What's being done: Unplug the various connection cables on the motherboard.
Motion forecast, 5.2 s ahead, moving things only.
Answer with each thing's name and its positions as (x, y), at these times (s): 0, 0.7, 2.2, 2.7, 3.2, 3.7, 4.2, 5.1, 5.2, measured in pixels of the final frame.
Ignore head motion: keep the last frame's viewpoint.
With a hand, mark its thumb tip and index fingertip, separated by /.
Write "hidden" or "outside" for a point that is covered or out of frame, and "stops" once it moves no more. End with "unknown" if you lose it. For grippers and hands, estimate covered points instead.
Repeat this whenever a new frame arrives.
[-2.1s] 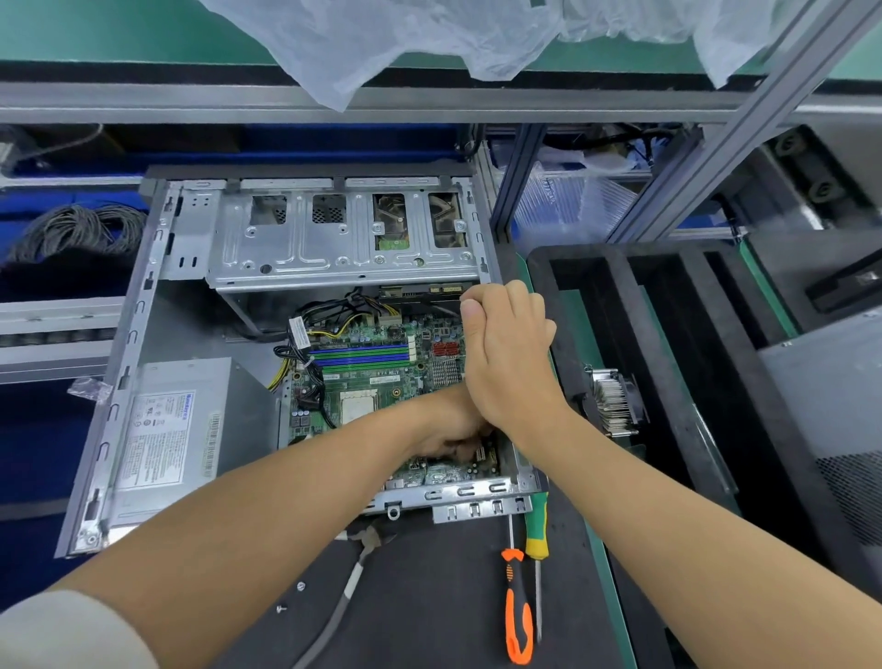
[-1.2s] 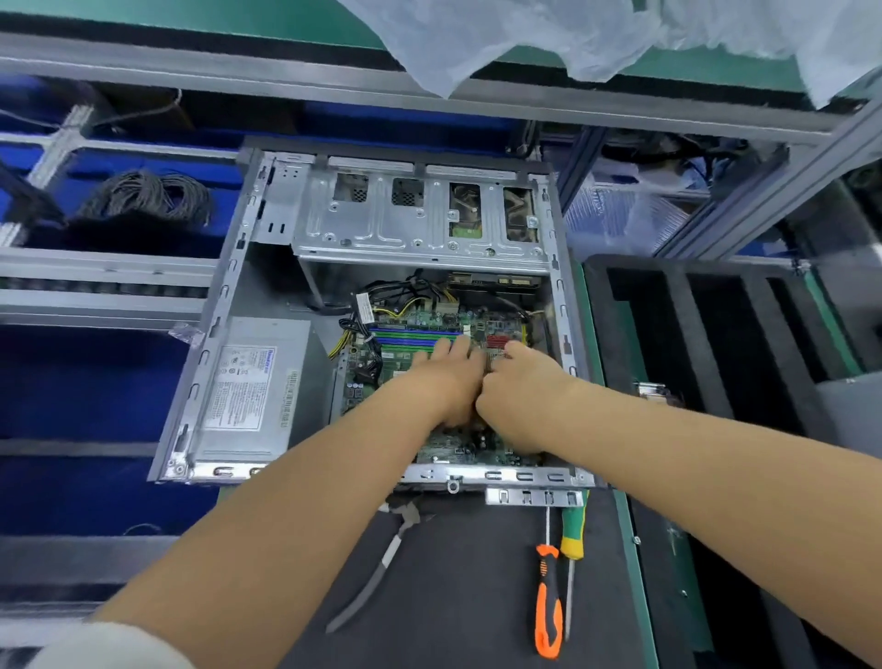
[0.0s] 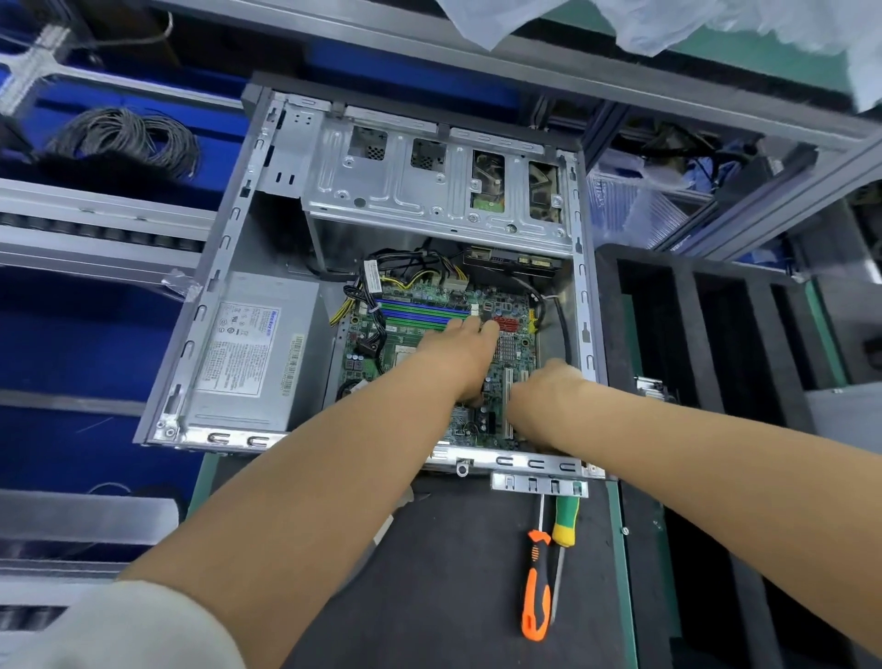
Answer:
black cable with narrow white tag: (375, 317) (375, 317) (377, 290) (377, 289) (376, 289) (377, 290) (379, 290) (377, 312) (377, 309)
black cable with orange connector: (565, 331) (536, 304) (539, 360) stops
left hand: (473, 396)/(485, 336) (427, 324)/(452, 307) (407, 300)/(424, 309) (407, 303)/(424, 312) (406, 308)/(424, 313) (406, 311)/(424, 317) (406, 313)/(422, 324) (393, 382)/(406, 384) (402, 375)/(412, 377)
right hand: (534, 417)/(524, 409) (453, 343)/(471, 344) (464, 415)/(459, 408) (465, 411)/(467, 414) (461, 406)/(460, 418) (428, 385)/(442, 411) (472, 394)/(487, 414) (530, 355)/(523, 364) (532, 354)/(525, 365)

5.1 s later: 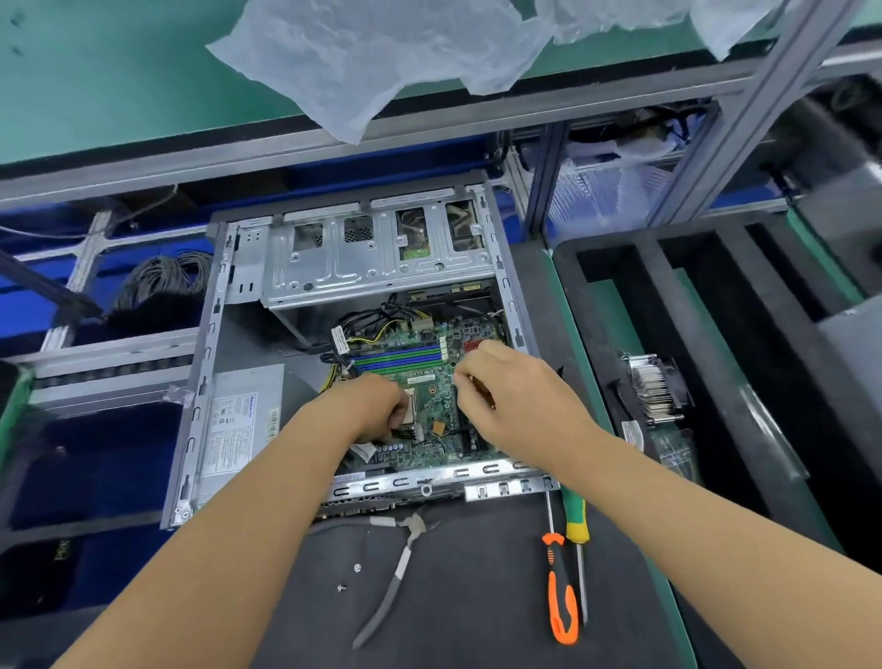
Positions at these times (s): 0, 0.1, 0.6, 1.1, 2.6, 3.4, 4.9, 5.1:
looped black cable with wide gray label: (364, 451) (364, 451) (364, 451) (364, 451) (351, 451) (340, 455) (333, 445) (340, 444)
left hand: (382, 426)/(392, 425) (389, 418)/(396, 418) (415, 352)/(412, 348) (409, 374)/(418, 366) (291, 358)/(286, 371) (288, 361)/(283, 372) stops
right hand: (460, 373)/(462, 382) (461, 372)/(463, 383) (463, 369)/(466, 381) (458, 371)/(462, 381) (348, 439)/(362, 456) (352, 440)/(337, 447) (344, 467)/(373, 455) (337, 423)/(368, 430)

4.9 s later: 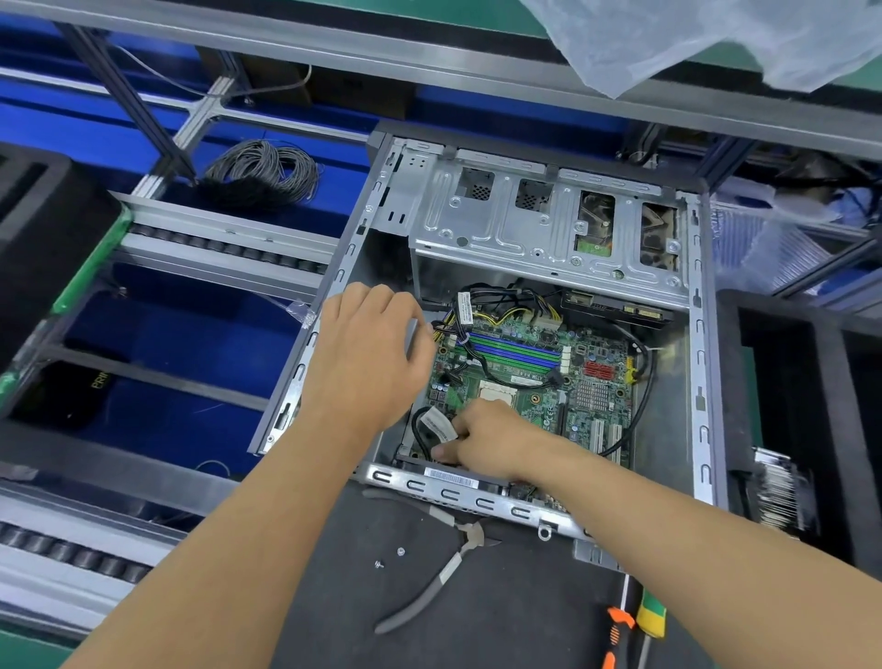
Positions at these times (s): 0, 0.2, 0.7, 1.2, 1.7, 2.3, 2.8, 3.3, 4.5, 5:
black cable with narrow white tag: (480, 359) (480, 359) (487, 323) (499, 332) (490, 348) stops
right hand: (429, 449)/(468, 453) (438, 401)/(463, 418) (470, 382)/(507, 366) (517, 374)/(494, 355) (558, 333)/(571, 335) (577, 330)/(541, 312) (570, 336)/(548, 322) (573, 337)/(551, 317) (571, 336)/(559, 307) (569, 333)/(558, 304)

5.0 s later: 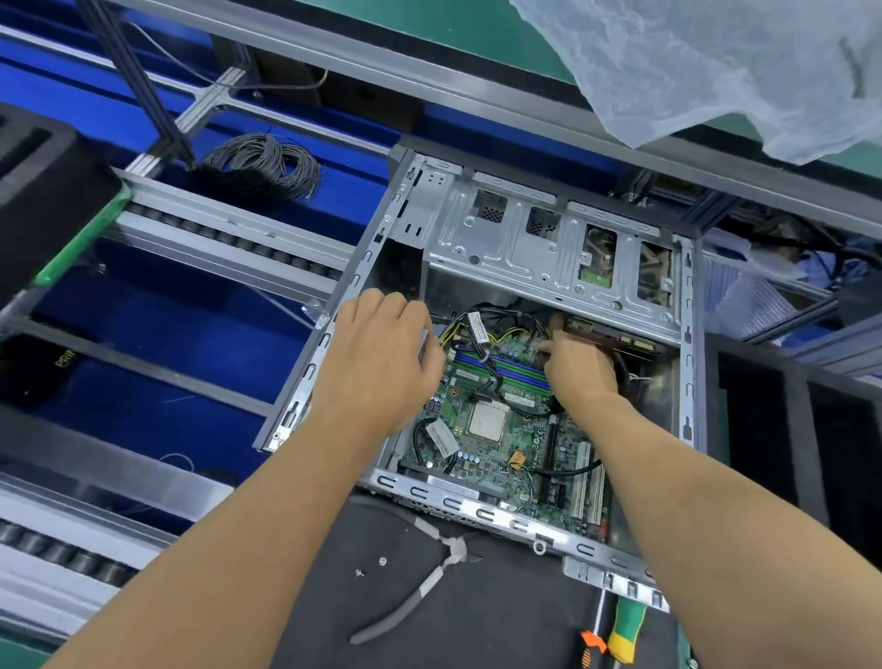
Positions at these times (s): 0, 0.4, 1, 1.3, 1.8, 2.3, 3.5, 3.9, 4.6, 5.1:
left hand: (430, 334)/(417, 340) (429, 335)/(417, 338) (427, 332)/(413, 335) (427, 332)/(414, 335) (430, 332)/(415, 335) (431, 334)/(415, 336) (432, 332)/(416, 335) (429, 333)/(415, 332) (433, 342)/(431, 339) (494, 329)/(499, 304)
right hand: (562, 357)/(553, 329) (519, 336)/(550, 331) (547, 339)/(531, 325) (540, 329)/(541, 329) (508, 333)/(536, 337) (516, 328)/(536, 334) (516, 321)/(525, 311) (534, 326)/(541, 332) (634, 442)/(633, 418) (678, 419)/(712, 392)

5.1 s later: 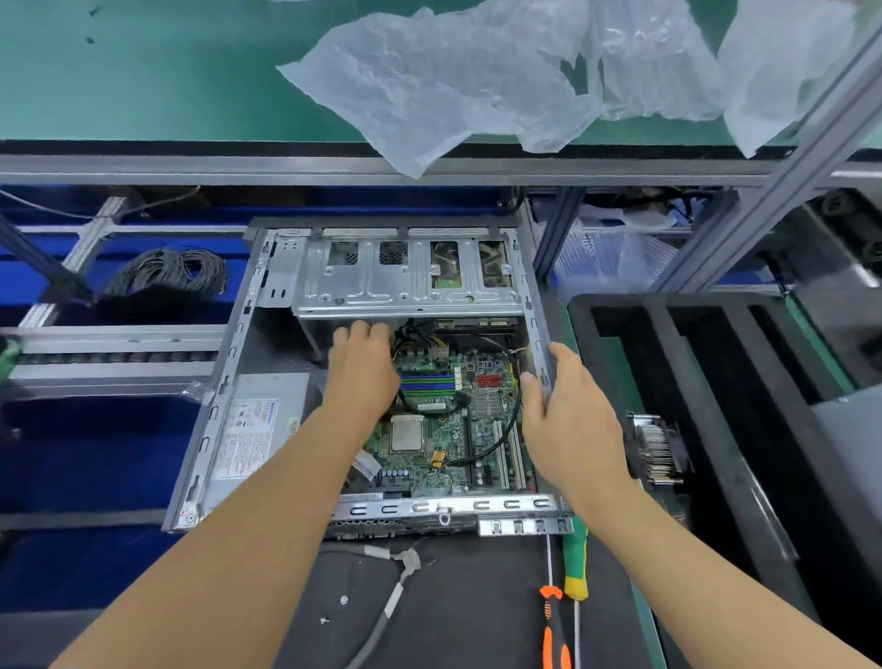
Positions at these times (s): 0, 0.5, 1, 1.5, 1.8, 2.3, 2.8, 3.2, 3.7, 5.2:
black cable with narrow white tag: (404, 396) (394, 397) (435, 374) (490, 405) (458, 395) (562, 340) (688, 443) (658, 430) (676, 437) (659, 417)
left hand: (383, 354)/(381, 331) (368, 390)/(393, 361) (435, 367)/(444, 362) (481, 401)/(489, 415) (477, 363)/(486, 375) (535, 298)/(558, 327) (517, 375)/(523, 387) (455, 381)/(460, 397) (448, 383)/(454, 396) (517, 377)/(510, 381)
right hand: (529, 374)/(552, 343) (523, 376)/(553, 343) (524, 375)/(553, 346) (525, 411)/(559, 342) (448, 433)/(495, 330) (565, 371)/(568, 319) (702, 439)/(689, 459) (640, 445)/(661, 434) (647, 448)/(669, 449) (543, 336)/(538, 316)

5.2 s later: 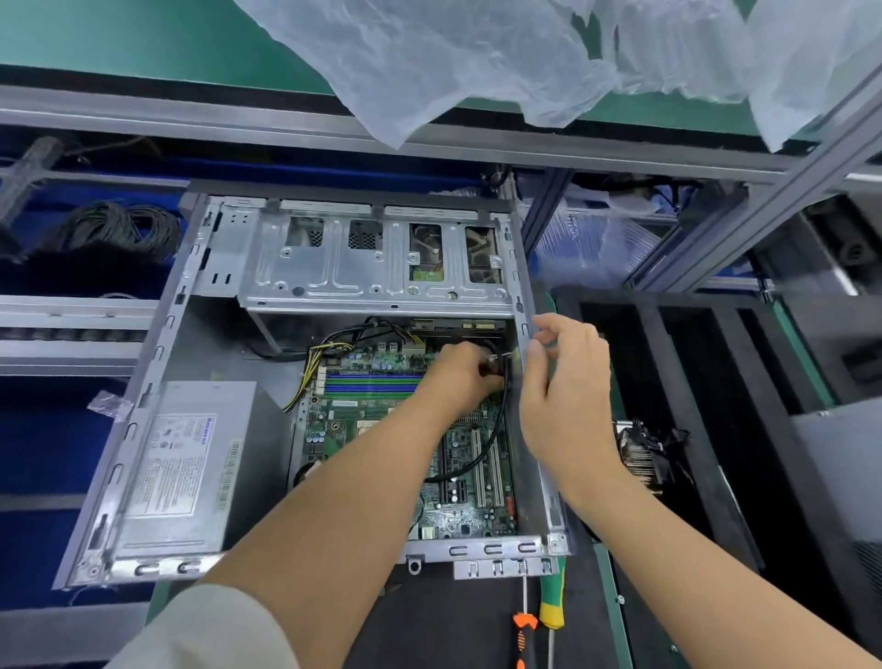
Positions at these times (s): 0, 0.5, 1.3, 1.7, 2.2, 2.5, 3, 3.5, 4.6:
black cable with orange connector: (495, 432) (495, 434) (495, 438) (495, 437) (495, 439) (495, 439) (496, 439) (502, 449) (496, 440)
left hand: (500, 381)/(492, 385) (494, 375)/(484, 379) (493, 371)/(482, 377) (492, 367)/(484, 374) (493, 365)/(488, 376) (491, 365)/(487, 377) (492, 363)/(490, 377) (495, 382)/(485, 387) (474, 349)/(473, 358)
right hand: (538, 346)/(533, 322) (536, 348)/(529, 325) (533, 348)/(527, 326) (532, 349)/(526, 326) (529, 350)/(526, 324) (529, 348)/(527, 322) (529, 351)/(527, 322) (524, 350)/(528, 321) (520, 350)/(529, 322)

